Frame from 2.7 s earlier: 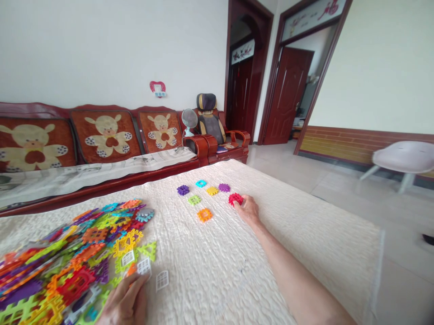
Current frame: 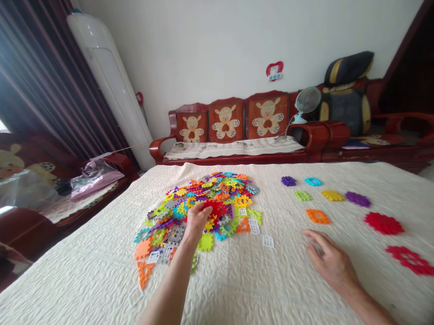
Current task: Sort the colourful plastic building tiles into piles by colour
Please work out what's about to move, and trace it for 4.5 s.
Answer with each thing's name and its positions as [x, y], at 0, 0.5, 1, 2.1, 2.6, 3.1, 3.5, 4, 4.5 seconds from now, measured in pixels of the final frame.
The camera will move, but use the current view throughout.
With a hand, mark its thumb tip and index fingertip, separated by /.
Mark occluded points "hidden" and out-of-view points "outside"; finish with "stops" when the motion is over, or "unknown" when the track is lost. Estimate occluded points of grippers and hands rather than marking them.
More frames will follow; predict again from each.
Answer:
solid red square tile: [216, 209] [256, 225] [263, 232] [267, 239] [273, 247] [275, 247] [283, 253] [294, 259] [312, 254]
red triangle tile: hidden [267, 238] [283, 234] [283, 239] [382, 241] [407, 259] [411, 256] [425, 260] [425, 260]
left hand: [210, 208]/[211, 205] [262, 225]/[256, 224] [263, 230]/[260, 228] [273, 239]/[264, 223] [278, 249]/[270, 230] [284, 253]/[273, 233] [290, 255]/[281, 239] [301, 268]/[297, 257] [292, 267]/[291, 241]
right hand: [309, 242]/[303, 232] [276, 240]/[268, 239] [297, 240]/[284, 233] [288, 243]/[282, 238] [398, 242]/[387, 239] [433, 264]/[422, 258] [415, 252]/[407, 247] [312, 260]/[298, 261] [324, 255]/[313, 246]

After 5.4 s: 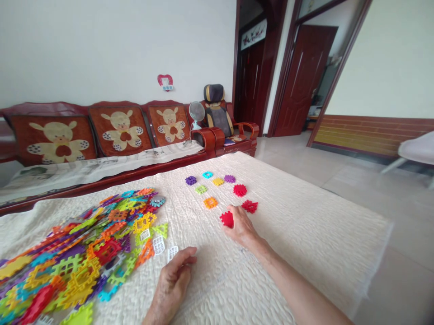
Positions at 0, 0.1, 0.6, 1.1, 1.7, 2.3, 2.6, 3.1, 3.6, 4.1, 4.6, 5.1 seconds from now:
solid red square tile: [228, 218] [228, 218] [250, 205] [246, 192] [239, 189] stops
red triangle tile: [250, 206] [250, 206] [250, 206] [250, 206] [250, 206] [249, 202] [247, 197] stops
red openwork square tile: [249, 208] [249, 208] [249, 208] [249, 208] [249, 208] [248, 203] [246, 199] stops
left hand: [191, 266]/[194, 251] [190, 266]/[193, 252] [189, 266]/[193, 252] [189, 267]/[193, 255] [189, 265]/[194, 255] [190, 265]/[194, 255] [190, 264]/[194, 254] [192, 266]/[195, 255] [192, 266]/[196, 255] [188, 271]/[198, 256] [188, 273]/[200, 260] outside/[195, 299]
right hand: [226, 225]/[226, 209] [227, 225]/[227, 208] [248, 210]/[251, 194] [246, 196]/[250, 185] [240, 190]/[249, 180] [246, 206]/[253, 193] [243, 202]/[251, 188] [242, 199]/[251, 187] [243, 201]/[249, 187] [226, 216]/[226, 199] [214, 231]/[209, 223] [212, 229]/[209, 226]

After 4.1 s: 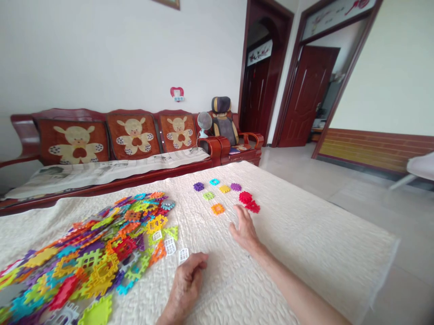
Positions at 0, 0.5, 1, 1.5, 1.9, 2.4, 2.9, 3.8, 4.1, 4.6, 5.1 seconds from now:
lime green triangle tile: hidden hidden hidden hidden hidden hidden hidden [180, 245] [185, 256] [200, 241] [198, 241]
yellow square tile: hidden hidden [104, 272] [104, 272] [104, 272] [120, 269] [118, 261] [169, 250] [171, 251] [169, 251] [174, 260]
left hand: [199, 272]/[208, 259] [199, 274]/[210, 263] outside/[206, 298] [65, 295]/[65, 279] [81, 286]/[88, 281] [115, 282]/[115, 264] [119, 273]/[123, 263] [176, 244]/[176, 243] [170, 244]/[171, 245] [170, 245]/[170, 246] [178, 252]/[173, 248]
right hand: [234, 223]/[235, 206] [223, 237]/[218, 228] [220, 234]/[217, 231] [221, 228]/[220, 232] [221, 228]/[220, 231] [221, 228]/[219, 230] [222, 228]/[219, 231] [188, 243]/[186, 239] [190, 252]/[189, 249] [214, 239]/[205, 230] [205, 245]/[200, 231]

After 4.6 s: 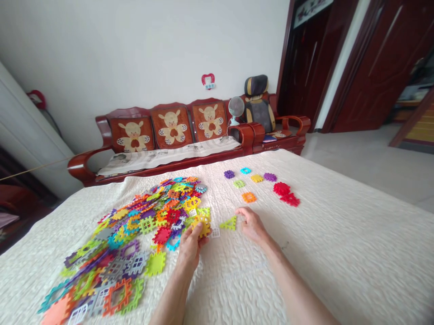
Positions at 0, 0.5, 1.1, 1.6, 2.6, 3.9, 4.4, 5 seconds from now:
lime green triangle tile: [230, 224] [228, 223] [232, 220] [230, 218] [204, 209] [215, 209] [217, 209] [211, 212]
yellow square tile: [202, 227] [206, 236] [206, 239] [207, 238] [208, 237] [209, 236] [209, 233] [200, 226]
lime green lattice triangle tile: [205, 212] [205, 212] [205, 212] [205, 212] [201, 212] [214, 210] [216, 210] hidden
left hand: [203, 222]/[203, 223] [210, 229]/[205, 226] [209, 233]/[203, 226] [210, 237]/[205, 228] [213, 238]/[204, 228] [211, 239]/[205, 225] [208, 238]/[206, 225] [201, 229]/[197, 218]
right hand: [243, 224]/[235, 215] [234, 229]/[230, 215] [230, 227]/[230, 213] [225, 223]/[224, 209] [205, 213]/[204, 204] [215, 212]/[214, 201] [220, 213]/[215, 203] [215, 216]/[209, 206]

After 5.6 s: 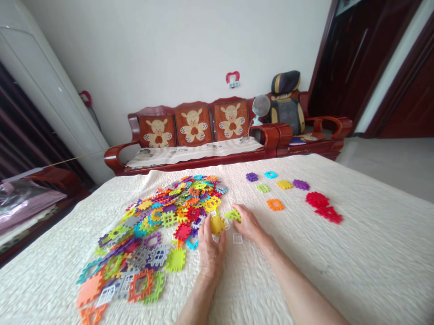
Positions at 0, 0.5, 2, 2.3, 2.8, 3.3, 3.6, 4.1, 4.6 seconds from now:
lime green triangle tile: [233, 216] [226, 222] [230, 219] [230, 219] [233, 218] stops
right hand: [237, 220]/[229, 206] [225, 225]/[219, 214] [233, 224]/[225, 209] [234, 224]/[225, 210] [239, 223]/[229, 209] [238, 223]/[230, 209] stops

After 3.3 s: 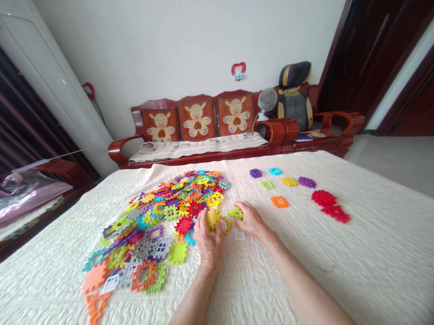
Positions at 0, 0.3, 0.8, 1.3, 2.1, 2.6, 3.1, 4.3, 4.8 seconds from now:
yellow square tile: [214, 218] [221, 223] [225, 223] [224, 219] [228, 220] [232, 223] [230, 223] [226, 226] [226, 226]
red window tile: [195, 209] [195, 209] [195, 209] [195, 209] [195, 209] [195, 209] [195, 209] [195, 209] [222, 217]
left hand: [216, 223]/[206, 209] [222, 227]/[215, 212] [226, 228]/[219, 210] [224, 227]/[219, 209] [227, 229]/[224, 212] [229, 232]/[229, 216] [227, 232]/[226, 211] [227, 238]/[228, 240] [243, 245]/[248, 233]
right hand: [240, 219]/[232, 205] [240, 219]/[233, 206] [240, 219]/[233, 207] [242, 219]/[235, 207] [242, 218]/[234, 205] [242, 217]/[234, 205] [242, 217]/[234, 204] [243, 210]/[237, 203] [232, 221]/[223, 209]

